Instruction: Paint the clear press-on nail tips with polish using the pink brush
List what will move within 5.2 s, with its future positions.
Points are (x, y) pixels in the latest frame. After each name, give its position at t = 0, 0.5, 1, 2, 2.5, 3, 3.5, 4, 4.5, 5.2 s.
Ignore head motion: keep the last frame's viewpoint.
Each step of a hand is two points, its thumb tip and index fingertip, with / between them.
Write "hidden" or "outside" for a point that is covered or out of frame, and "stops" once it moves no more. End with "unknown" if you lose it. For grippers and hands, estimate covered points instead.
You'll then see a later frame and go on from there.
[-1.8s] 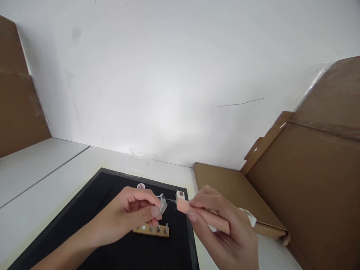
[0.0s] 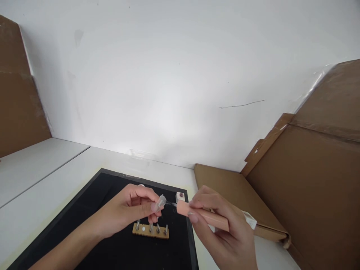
pink polish brush: (200, 215) (198, 201) (223, 206) (226, 205) (220, 204) (207, 197) (176, 212) (174, 232) stops
clear nail tip on stand: (161, 202) (160, 201) (155, 199) (146, 220) (144, 217) (138, 232) (142, 233) (140, 235) (143, 229) (143, 228)
clear nail tip on stand: (151, 227) (151, 227) (151, 227) (151, 227) (151, 227) (151, 227) (151, 227) (148, 235) stops
wooden nail tip holder: (151, 231) (151, 231) (151, 231) (151, 231) (151, 231) (151, 231) (151, 231) (149, 242) stops
left hand: (163, 204)/(164, 215) (162, 200)/(163, 208) (160, 205)/(157, 209) (147, 223)/(148, 224) (145, 219)/(147, 221) (143, 235)/(142, 236) (143, 237)/(141, 239) (143, 233)/(140, 236) (141, 228)/(143, 232) (146, 243)/(149, 235)
right hand: (190, 203)/(192, 211) (191, 193)/(191, 199) (213, 196)/(215, 205) (214, 195)/(217, 204) (208, 195)/(213, 203) (197, 190)/(200, 196) (173, 202)/(174, 211) (173, 218)/(173, 226) (172, 221)/(172, 229) (172, 223)/(172, 231)

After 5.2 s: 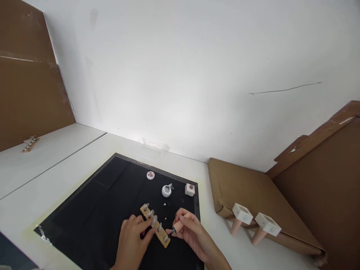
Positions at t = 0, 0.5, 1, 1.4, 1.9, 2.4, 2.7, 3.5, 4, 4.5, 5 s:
pink polish brush: (179, 224) (180, 224) (179, 225) (179, 225) (180, 226) (182, 224) (182, 216) (192, 183) (193, 185) (197, 189) (187, 190)
clear nail tip on stand: (155, 221) (155, 225) (145, 230) (142, 232) stops
small white gel jar: (166, 191) (166, 191) (166, 191) (166, 191) (166, 191) (166, 191) (164, 185) (158, 174) (159, 176) (153, 176) (153, 181)
left hand: (153, 226)/(156, 220) (153, 224)/(157, 229) (141, 235)/(145, 236) (131, 217)/(136, 217) (159, 184)/(161, 179) (163, 191)/(166, 186) (163, 183)/(165, 178) (151, 181)/(157, 168) (155, 183)/(159, 166) (144, 164)/(166, 168) (146, 163)/(166, 171)
right hand: (180, 213)/(180, 221) (179, 213)/(180, 220) (179, 213)/(179, 221) (178, 213)/(179, 220) (180, 214)/(174, 212) (182, 213)/(174, 207) (182, 205)/(176, 200) (182, 172)/(183, 174) (183, 178)/(184, 176) (190, 182)/(189, 175) (178, 187)/(173, 178)

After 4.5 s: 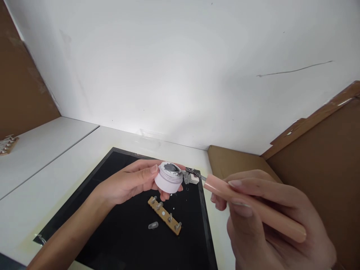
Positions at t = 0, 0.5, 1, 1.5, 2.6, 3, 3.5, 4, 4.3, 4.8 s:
pink polish brush: (250, 205) (227, 201) (217, 199) (209, 200) (200, 201) (202, 202) (202, 201) (213, 189) (232, 192) (213, 196)
small white gel jar: (169, 178) (170, 183) (170, 187) (169, 185) (167, 190) (167, 190) (166, 192) (167, 190) (169, 185) (171, 191)
left hand: (164, 169)/(186, 169) (166, 168)/(188, 174) (169, 169)/(183, 187) (169, 163)/(171, 198) (172, 171)/(173, 197) (171, 174)/(179, 192) (171, 178)/(180, 189) (170, 173)/(181, 186) (170, 171)/(183, 183) (171, 177)/(179, 199)
right hand: (233, 193)/(234, 185) (207, 193)/(210, 189) (200, 192)/(200, 192) (199, 197)/(191, 198) (205, 199)/(187, 199) (206, 198)/(185, 196) (202, 199)/(187, 197) (201, 183)/(199, 185) (214, 184)/(216, 182) (197, 193)/(197, 190)

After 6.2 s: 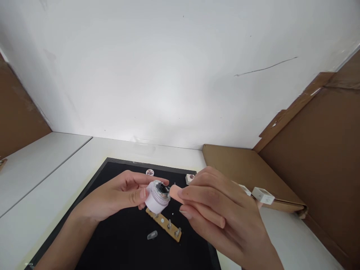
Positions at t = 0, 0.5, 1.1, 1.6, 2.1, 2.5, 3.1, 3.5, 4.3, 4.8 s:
pink polish brush: (194, 205) (195, 205) (193, 205) (194, 207) (193, 205) (206, 200) (207, 180) (201, 194) (197, 198) (201, 168)
small white gel jar: (157, 197) (158, 196) (158, 195) (157, 196) (158, 196) (155, 195) (156, 196) (156, 196) (156, 198) (161, 182)
left hand: (152, 190)/(169, 186) (152, 190)/(169, 187) (154, 186)/(170, 188) (153, 188)/(169, 185) (154, 188)/(170, 187) (151, 188)/(167, 184) (154, 206)/(168, 182) (156, 194)/(170, 183) (155, 197)/(169, 184) (163, 188)/(166, 179)
right hand: (182, 195)/(177, 199) (182, 197)/(178, 199) (182, 197)/(173, 195) (183, 197)/(177, 202) (179, 197)/(175, 200) (190, 192)/(188, 192) (199, 167)/(196, 177) (190, 186)/(187, 191) (187, 189)/(183, 196) (194, 152)/(196, 172)

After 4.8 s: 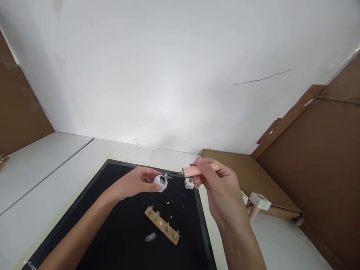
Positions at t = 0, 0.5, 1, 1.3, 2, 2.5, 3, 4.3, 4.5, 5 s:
pink polish brush: (199, 170) (208, 167) (218, 169) (217, 168) (215, 167) (238, 196) (230, 200) (224, 215) (215, 211) (217, 209)
clear nail tip on stand: (150, 238) (150, 238) (150, 238) (150, 238) (149, 216) (182, 190) (181, 187) (176, 183) stops
small white gel jar: (160, 183) (164, 194) (162, 198) stops
left hand: (163, 188)/(166, 180) (166, 197)/(166, 189) (147, 204)/(154, 188) (141, 246)/(149, 228) (152, 215)/(157, 219) (187, 191)/(188, 200) (184, 189)/(193, 192) (173, 182)/(181, 191) stops
right hand: (193, 154)/(194, 173) (204, 153)/(203, 167) (214, 153)/(210, 169) (213, 153)/(211, 168) (211, 154)/(209, 167) (238, 189)/(220, 185) (218, 196)/(212, 193) (209, 202)/(201, 205) (206, 198)/(195, 203) (206, 196)/(199, 205)

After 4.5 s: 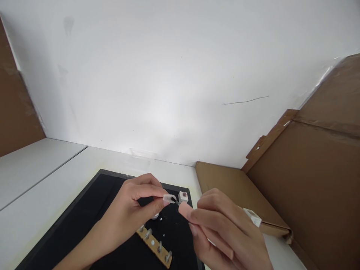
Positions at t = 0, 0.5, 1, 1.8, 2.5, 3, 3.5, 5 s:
pink polish brush: (204, 229) (206, 226) (208, 229) (201, 229) (197, 208) (200, 183) (161, 198) (158, 202)
clear nail tip on stand: (170, 199) (169, 198) (168, 198) (169, 195) (164, 191) (155, 182) (142, 170) (142, 170)
left hand: (167, 196)/(174, 205) (168, 196)/(174, 205) (168, 197)/(173, 206) (166, 197)/(173, 206) (163, 189)/(171, 190) (155, 183)/(163, 184) (143, 173)/(149, 170) (142, 173)/(150, 170)
right hand: (196, 215)/(186, 220) (196, 213)/(189, 222) (198, 214)/(190, 223) (193, 211)/(186, 226) (181, 199)/(185, 201) (188, 178)/(189, 182) (160, 201)/(157, 204) (151, 207)/(150, 203)

